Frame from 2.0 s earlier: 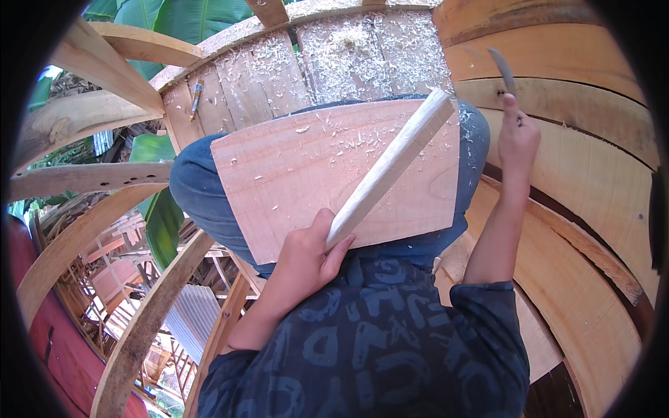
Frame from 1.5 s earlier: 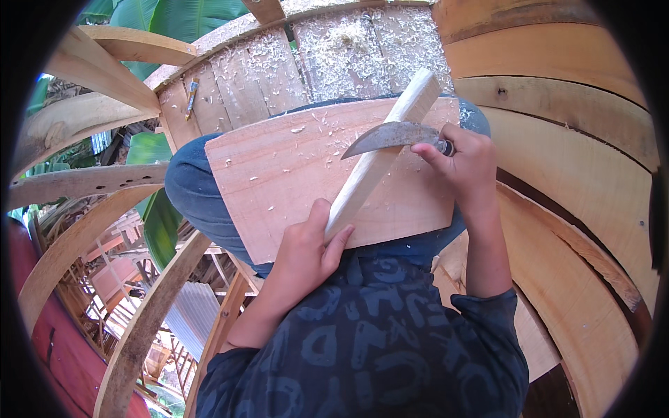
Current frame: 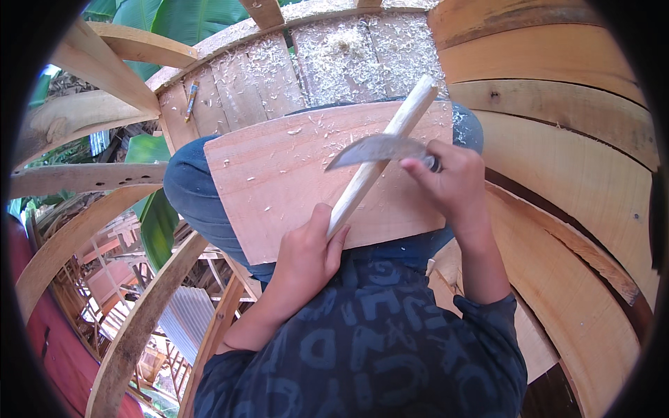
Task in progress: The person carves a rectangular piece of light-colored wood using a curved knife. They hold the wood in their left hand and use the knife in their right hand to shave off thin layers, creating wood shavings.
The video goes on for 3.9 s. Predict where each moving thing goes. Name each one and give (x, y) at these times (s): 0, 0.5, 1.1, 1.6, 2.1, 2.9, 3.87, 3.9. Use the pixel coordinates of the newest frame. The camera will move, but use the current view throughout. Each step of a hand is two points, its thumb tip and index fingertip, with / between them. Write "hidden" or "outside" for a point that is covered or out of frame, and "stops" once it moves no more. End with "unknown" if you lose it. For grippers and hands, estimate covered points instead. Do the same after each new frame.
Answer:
curved knife: (389, 148) (486, 83) (389, 165) (385, 168) (429, 129) (421, 124) (476, 121) (471, 126)
left hand: (345, 229)/(329, 217) (345, 231)/(330, 220) (338, 229)/(335, 196) (339, 228)/(335, 198) stops
right hand: (412, 141)/(441, 152) (467, 110)/(478, 140) (395, 178)/(432, 181) (400, 172)/(437, 181) (427, 147)/(455, 162) (415, 153)/(451, 167) (461, 133)/(467, 164) (457, 137)/(463, 166)

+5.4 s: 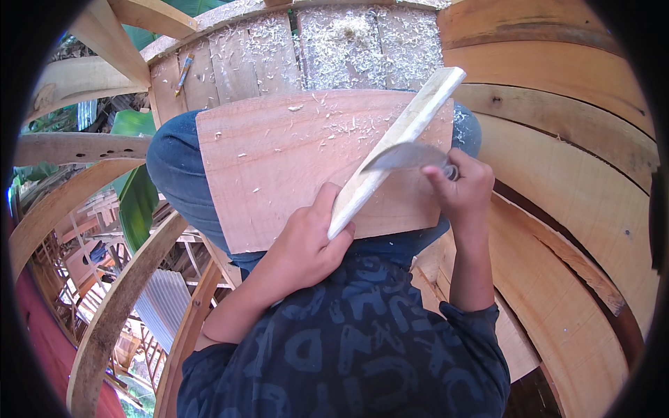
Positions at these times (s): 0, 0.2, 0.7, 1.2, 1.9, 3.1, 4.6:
light-colored wooden slat: (393, 144) (393, 146) (398, 157) (379, 138) (378, 129) (381, 133) (376, 134)
curved knife: (416, 156) (452, 130) (451, 138) (384, 182) (429, 167) (498, 132) (397, 161)
left hand: (349, 227)/(340, 203) (348, 226)/(339, 204) (356, 225)/(337, 205) (348, 221)/(317, 194) (346, 213)/(310, 187) (352, 211)/(319, 183) (350, 216)/(319, 188)
right hand: (422, 159)/(453, 173) (435, 155)/(459, 172) (444, 157)/(466, 176) (385, 196)/(424, 200) (424, 181)/(443, 196) (486, 151)/(491, 175) (406, 172)/(438, 182)

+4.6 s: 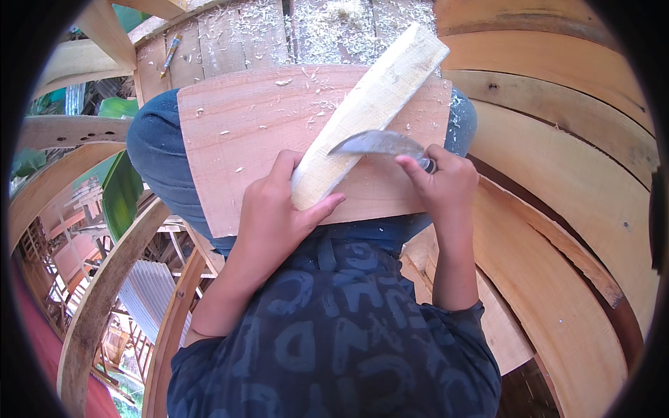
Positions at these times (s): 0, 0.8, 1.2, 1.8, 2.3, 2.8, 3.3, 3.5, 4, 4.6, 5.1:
light-colored wooden slat: (368, 113) (371, 116) (367, 114) (372, 124) (372, 129) (370, 124) (371, 124) (368, 124) (364, 119) (365, 129) (360, 126)
curved knife: (389, 143) (465, 105) (421, 104) (467, 79) (452, 94) (426, 116) (422, 123) (430, 115) (432, 101) (452, 100) (463, 92)
left hand: (339, 199)/(307, 169) (332, 204)/(313, 170) (332, 204)/(312, 170) (327, 209)/(310, 173) (331, 206)/(307, 176) (330, 205)/(305, 176) (327, 209)/(304, 178) (324, 209)/(302, 179) (322, 209)/(299, 180) (318, 218)/(295, 190) (316, 215)/(293, 187)
right hand: (398, 153)/(431, 166) (445, 131)/(463, 160) (443, 114)/(464, 146) (459, 105)/(474, 138) (445, 114)/(471, 146) (429, 130)/(469, 158) (433, 135)/(468, 162) (427, 130)/(472, 156) (447, 108)/(481, 143) (480, 114)/(487, 130) (478, 120)/(483, 129)

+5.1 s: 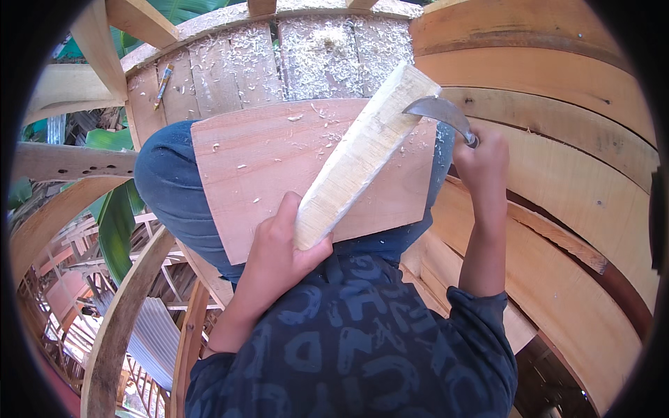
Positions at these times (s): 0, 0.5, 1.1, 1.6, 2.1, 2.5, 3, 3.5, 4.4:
light-colored wooden slat: (362, 153) (369, 159) (367, 163) (369, 177) (350, 154) (322, 150) (318, 151) (311, 159) (272, 153)
curved knife: (445, 112) (414, 152) (420, 153) (515, 108) (413, 131) (421, 86) (410, 97) (445, 71) (368, 117)
left hand: (330, 235)/(306, 212) (335, 236)/(309, 214) (334, 239)/(305, 219) (332, 250)/(306, 229) (326, 239)/(296, 218) (303, 243)/(273, 220) (299, 243)/(276, 210) (299, 258)/(287, 216) (289, 248)/(265, 233)
right hand: (460, 135)/(465, 142) (446, 155)/(454, 169) (449, 156)/(456, 172) (505, 138)/(505, 149) (439, 130)/(447, 145) (452, 114)/(456, 122) (439, 116)/(444, 123) (450, 96)/(452, 111) (403, 122)/(403, 127)

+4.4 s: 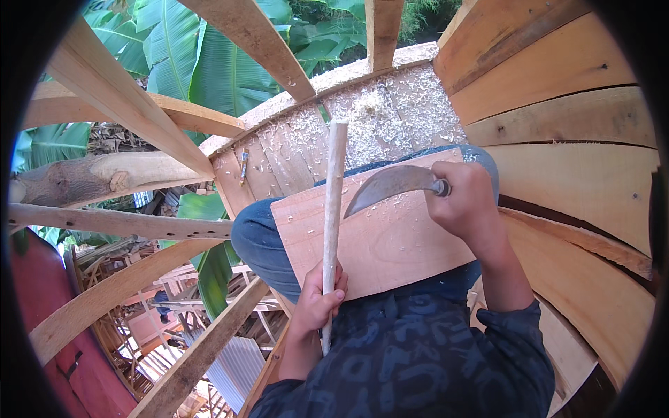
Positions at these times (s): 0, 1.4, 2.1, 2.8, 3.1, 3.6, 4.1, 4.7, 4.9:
light-colored wooden slat: (332, 219) (368, 222) (352, 227) (357, 233) (361, 231) (362, 235) (367, 233) (373, 232) (372, 230)
curved knife: (399, 180) (419, 166) (379, 207) (497, 84) (386, 200) (431, 163) (425, 134) (412, 183) (414, 173)
left hand: (347, 290)/(334, 280) (365, 288)/(348, 267) (360, 291)/(343, 283) (361, 300)/(345, 291) (363, 298)/(350, 289) (362, 306)/(353, 295) (366, 307)/(356, 294) (370, 300)/(363, 278) (366, 301)/(366, 268)
right hand: (427, 177)/(432, 180) (446, 168)/(451, 173) (425, 190)/(433, 193) (486, 120)/(488, 133) (418, 193)/(425, 190) (462, 167)/(464, 170) (458, 151)/(463, 157) (447, 172)/(451, 173) (456, 154)/(461, 161)

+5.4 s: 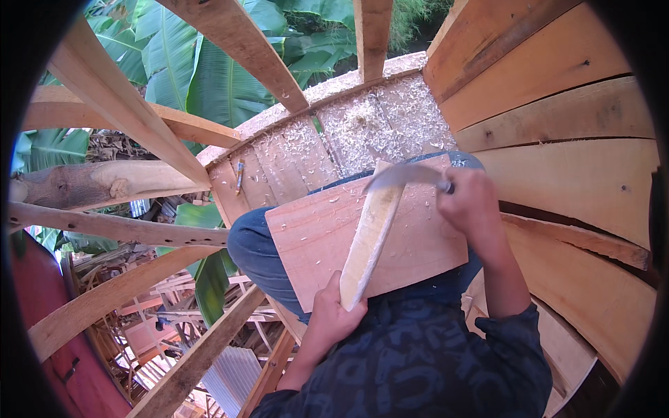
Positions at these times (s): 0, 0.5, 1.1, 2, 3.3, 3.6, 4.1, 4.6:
light-colored wooden slat: (371, 236) (367, 238) (360, 241) (326, 258) (351, 246) (355, 246) (353, 246) (353, 253)
curved knife: (411, 173) (413, 186) (389, 201) (469, 115) (378, 205) (388, 195) (373, 211) (517, 99)
left hand: (363, 299)/(354, 284) (360, 299)/(351, 280) (356, 303)/(351, 273) (336, 319)/(328, 310) (347, 318)/(348, 309) (348, 320)/(350, 309) (341, 312)/(345, 305) (345, 317)/(347, 310)
right hand: (452, 178)/(457, 181) (444, 188)/(446, 187) (428, 199)/(432, 197) (466, 147)/(471, 159) (411, 183)/(421, 188) (423, 172)/(433, 180) (419, 190)/(429, 198) (490, 126)/(495, 151)

